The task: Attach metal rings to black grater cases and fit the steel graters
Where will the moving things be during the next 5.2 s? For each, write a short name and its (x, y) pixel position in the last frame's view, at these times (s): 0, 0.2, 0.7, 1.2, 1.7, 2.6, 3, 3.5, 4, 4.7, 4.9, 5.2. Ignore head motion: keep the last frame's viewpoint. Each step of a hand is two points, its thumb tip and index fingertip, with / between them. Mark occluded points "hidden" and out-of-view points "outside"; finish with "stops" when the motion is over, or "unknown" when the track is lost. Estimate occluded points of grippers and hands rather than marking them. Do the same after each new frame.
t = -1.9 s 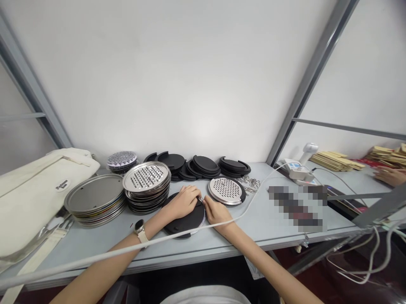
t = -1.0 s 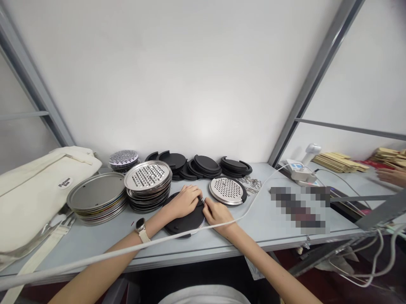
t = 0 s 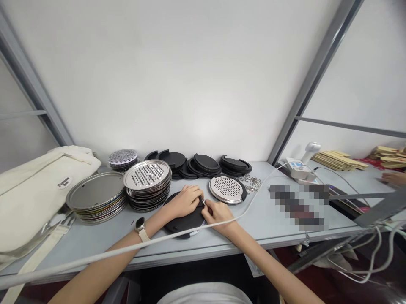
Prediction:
left hand: (198, 198)/(202, 202) (198, 198)/(202, 202) (199, 198)/(201, 202) (198, 198)/(201, 202) (198, 198)/(201, 202) (198, 198)/(201, 202) (198, 198)/(201, 202) (198, 199)/(202, 202) (198, 199)/(203, 203) (203, 205)/(208, 205) (202, 202)/(205, 205) (199, 199)/(204, 205)
right hand: (205, 207)/(206, 213) (205, 204)/(205, 210) (203, 202)/(203, 207) (203, 202)/(204, 209) (203, 201)/(202, 205) (203, 201)/(207, 213) (203, 203)/(209, 214) (204, 205)/(211, 214) (205, 207)/(213, 216) (205, 207)/(211, 218) stops

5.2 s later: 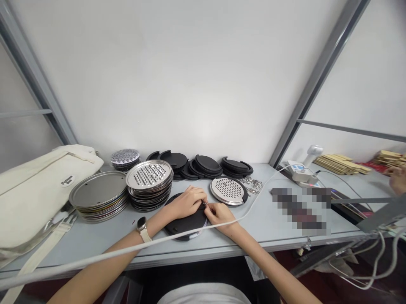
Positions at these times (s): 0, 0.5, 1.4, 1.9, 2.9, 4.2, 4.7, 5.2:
left hand: (200, 200)/(205, 206) (200, 201)/(203, 206) (200, 200)/(203, 206) (199, 199)/(202, 205) (200, 199)/(203, 207) (200, 201)/(203, 209) (183, 248)/(207, 201) (204, 235)/(212, 197)

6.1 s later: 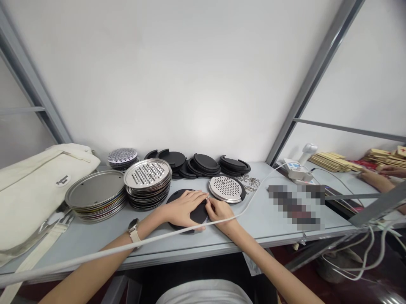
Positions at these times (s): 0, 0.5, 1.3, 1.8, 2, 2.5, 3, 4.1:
right hand: (207, 201)/(207, 209) (207, 199)/(204, 202) stops

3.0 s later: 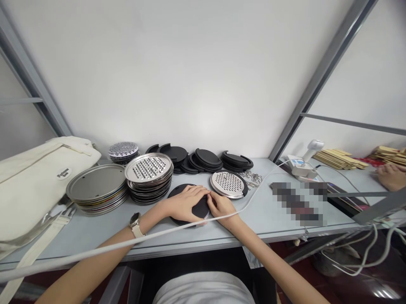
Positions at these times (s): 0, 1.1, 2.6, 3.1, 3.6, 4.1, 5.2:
left hand: (207, 226)/(211, 192) (205, 222)/(211, 191) (206, 220)/(210, 188) (207, 220)/(211, 191) (206, 220)/(210, 189) (207, 219)/(207, 184) unknown

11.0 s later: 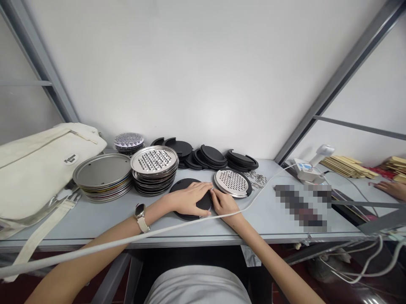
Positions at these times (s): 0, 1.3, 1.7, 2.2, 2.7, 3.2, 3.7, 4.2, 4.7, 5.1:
right hand: (212, 191)/(209, 197) (211, 192)/(210, 200) (211, 192)/(209, 200) (211, 192)/(209, 199) (211, 192)/(209, 199) (211, 193)/(209, 199) (211, 193)/(210, 201) (209, 195)/(212, 206) (212, 193)/(212, 199) (212, 191)/(209, 195)

